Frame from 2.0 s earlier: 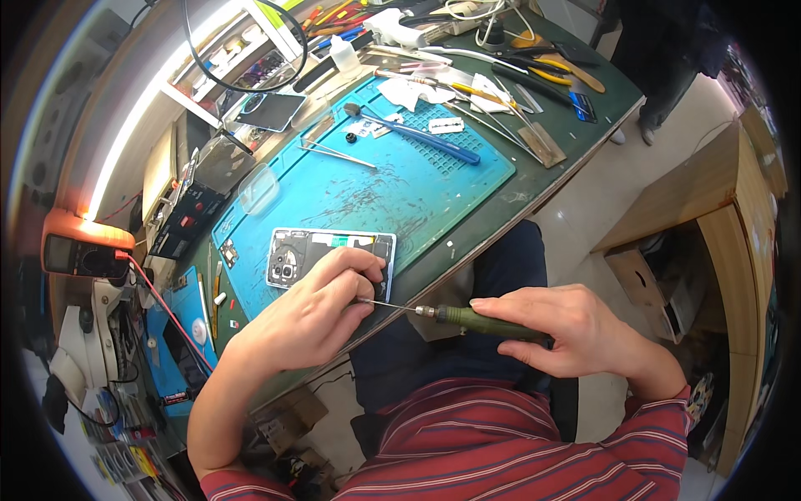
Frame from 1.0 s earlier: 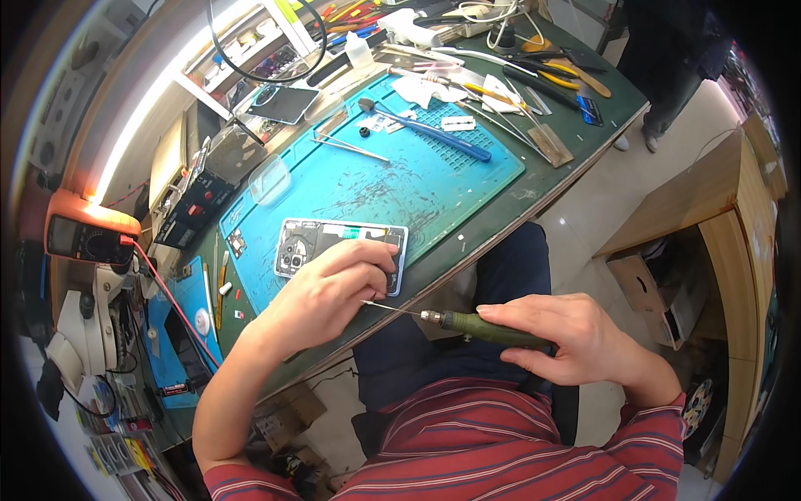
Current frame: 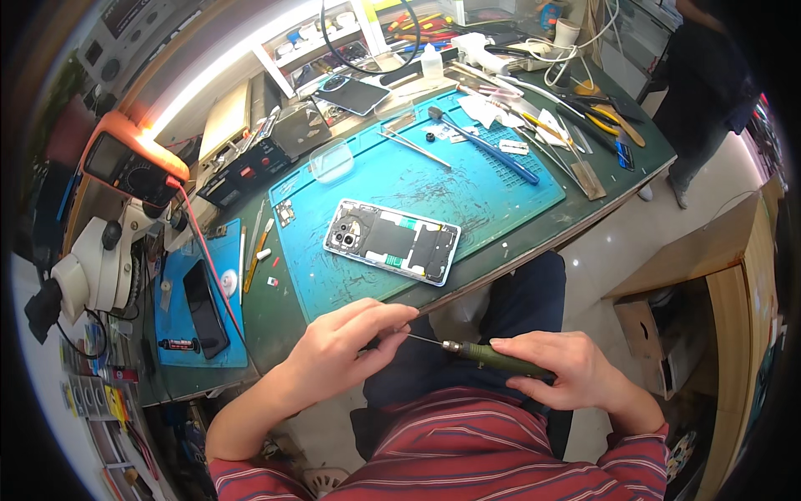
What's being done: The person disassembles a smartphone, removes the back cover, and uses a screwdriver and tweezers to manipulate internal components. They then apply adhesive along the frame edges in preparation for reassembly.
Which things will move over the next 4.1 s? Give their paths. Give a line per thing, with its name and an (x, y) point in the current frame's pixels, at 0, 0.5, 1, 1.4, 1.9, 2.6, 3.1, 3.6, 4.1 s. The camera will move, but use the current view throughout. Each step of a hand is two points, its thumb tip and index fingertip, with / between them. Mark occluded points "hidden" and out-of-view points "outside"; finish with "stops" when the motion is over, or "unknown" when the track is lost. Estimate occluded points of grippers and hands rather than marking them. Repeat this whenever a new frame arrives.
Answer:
green electric rotary tool: (498, 359) (489, 397) (487, 395) (547, 363) (241, 369) (170, 330) (167, 337) stops
left hand: (398, 337)/(411, 319) (370, 382)/(376, 373) (372, 390)/(365, 374) (267, 336)/(266, 341) (250, 407)/(248, 410) (188, 450)/(190, 449) (319, 388)/(306, 362) (513, 352)/(517, 337) (515, 349)/(522, 319)
right hand: (514, 384)/(495, 344) (524, 406)/(488, 380) (535, 404)/(493, 377) (564, 384)/(539, 343) (282, 401)/(246, 354) (180, 357)/(173, 342) (329, 417)/(306, 395) (522, 356)/(522, 343) (525, 335)/(528, 329)

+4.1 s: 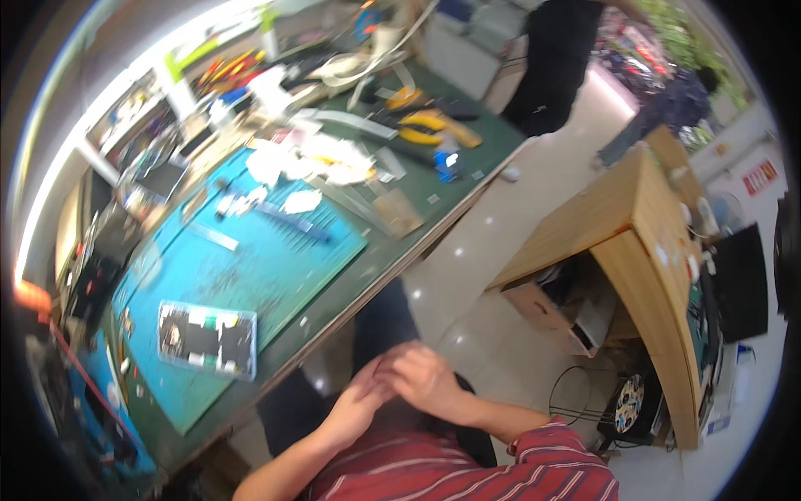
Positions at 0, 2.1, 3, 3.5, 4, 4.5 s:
metal tweezers with yellow band: (210, 234) (238, 249) (247, 299) (245, 298) (246, 303) (240, 291)
left hand: (384, 391)/(385, 357) (178, 343)/(176, 322) (201, 361)/(182, 324) (205, 363)/(181, 324) (208, 365)/(182, 324) (202, 353)/(187, 325)
right hand: (387, 377)/(388, 370) (233, 221)/(209, 220) (234, 331)/(215, 319) (231, 327)/(215, 319) (233, 337)/(214, 324) (222, 325)/(212, 316)

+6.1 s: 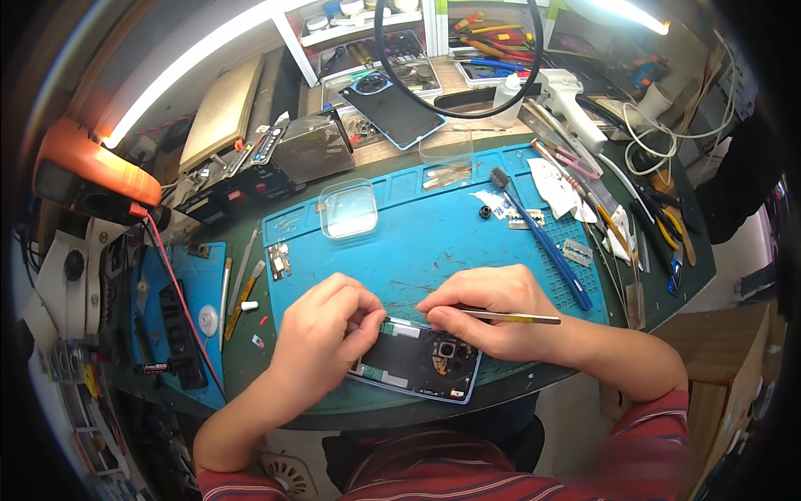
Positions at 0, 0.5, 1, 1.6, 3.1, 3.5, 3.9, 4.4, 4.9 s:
smartphone body with exposed internals: (409, 357) (397, 354) (393, 350) (397, 353) (405, 355) (400, 353) (396, 352) stops
metal tweezers with yellow band: (496, 316) (487, 321) (468, 318) (470, 321) (467, 306) (443, 312) (422, 301) (424, 288) (421, 283)
left hand: (375, 317)/(371, 312) (324, 267)/(335, 275) (332, 302)/(332, 293) (341, 316)/(342, 301) (369, 316)/(363, 312) (358, 302)/(352, 301) (344, 285)/(345, 289) (354, 311)/(348, 295) (351, 300)/(345, 293)
right hand: (433, 319)/(431, 310) (430, 317)/(422, 296) (414, 332)/(406, 308) (419, 337)/(412, 320) (418, 320)/(411, 309) (398, 331)/(390, 308) (378, 320)/(374, 306) (375, 306)/(372, 301) (378, 286)/(369, 293)

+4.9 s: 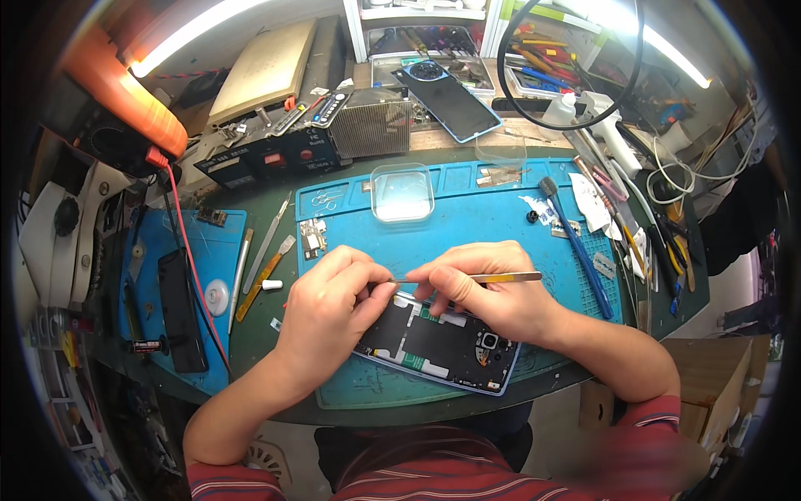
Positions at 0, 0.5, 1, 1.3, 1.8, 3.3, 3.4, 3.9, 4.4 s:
smartphone body with exposed internals: (436, 341) (440, 342) (440, 342) (440, 342) (440, 342) (440, 342) (440, 342) (431, 342) (451, 304)
metal tweezers with yellow band: (473, 278) (480, 259) (598, 319) (581, 318) (583, 328) stops
black and blue phone back cover: (448, 101) (448, 101) (448, 101) (448, 101) (448, 101) (434, 102) (435, 105) (442, 205) (344, 346)
left hand: (387, 289)/(382, 281) (356, 270)/(357, 269) (353, 393)/(376, 381) (434, 443)/(432, 459) (501, 424)/(508, 408) (435, 122)/(425, 132) (438, 123)/(432, 131) (389, 254)/(401, 243) (310, 408)/(316, 377)
right hand: (430, 277)/(413, 283) (455, 244)/(421, 250) (583, 310)/(587, 293) (587, 335)/(578, 314) (496, 443)/(500, 430) (541, 373)/(543, 364) (535, 392)/(536, 381) (425, 386)/(431, 313) (452, 331)/(441, 255)

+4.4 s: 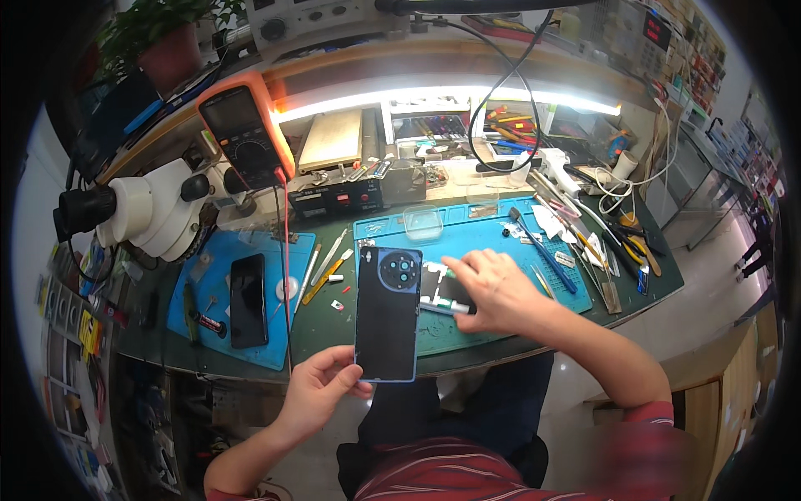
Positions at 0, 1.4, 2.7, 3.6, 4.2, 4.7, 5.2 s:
smartphone body with exposed internals: (458, 293) (469, 274) stops
black and blue phone back cover: (387, 313) (401, 385) (417, 386) (423, 365) (468, 328) (455, 334) (458, 332)
left hand: (356, 367)/(361, 348) (358, 359)/(361, 358) (375, 359)/(368, 358) (383, 392)/(388, 390) (407, 382)/(406, 368) (410, 338)/(413, 334) (405, 375)/(413, 373)
right hand: (460, 316)/(450, 261) (422, 409)/(400, 371) (418, 397)/(418, 363) (414, 368)/(426, 336) (457, 323)/(474, 295) (443, 339)/(468, 305) (445, 334)/(463, 302)

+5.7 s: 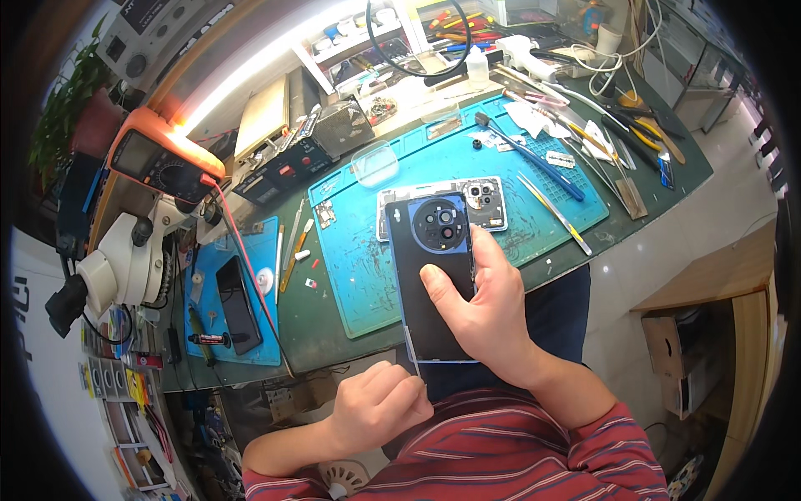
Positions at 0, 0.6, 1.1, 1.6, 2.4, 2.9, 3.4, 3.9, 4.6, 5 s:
black and blue phone back cover: (434, 278) (494, 218) (596, 251) (663, 357) (653, 347) (644, 338) (640, 322) (620, 342) (576, 353) (587, 354)
left hand: (413, 388)/(413, 390) (425, 377)/(420, 384) (500, 346)/(506, 343) (558, 289)/(560, 304) (580, 282)/(579, 293) (561, 263)/(561, 272) (573, 251)/(570, 254) (594, 312)/(595, 304) (547, 321)/(543, 318) (550, 323)/(553, 314)
right hand: (428, 268)/(444, 230) (494, 198)/(502, 169) (600, 241)/(612, 212) (670, 349)/(678, 340) (659, 340)/(665, 333) (647, 331)/(652, 320) (641, 319)/(644, 305) (618, 345)/(622, 326) (579, 366)/(585, 343) (586, 357)/(593, 339)

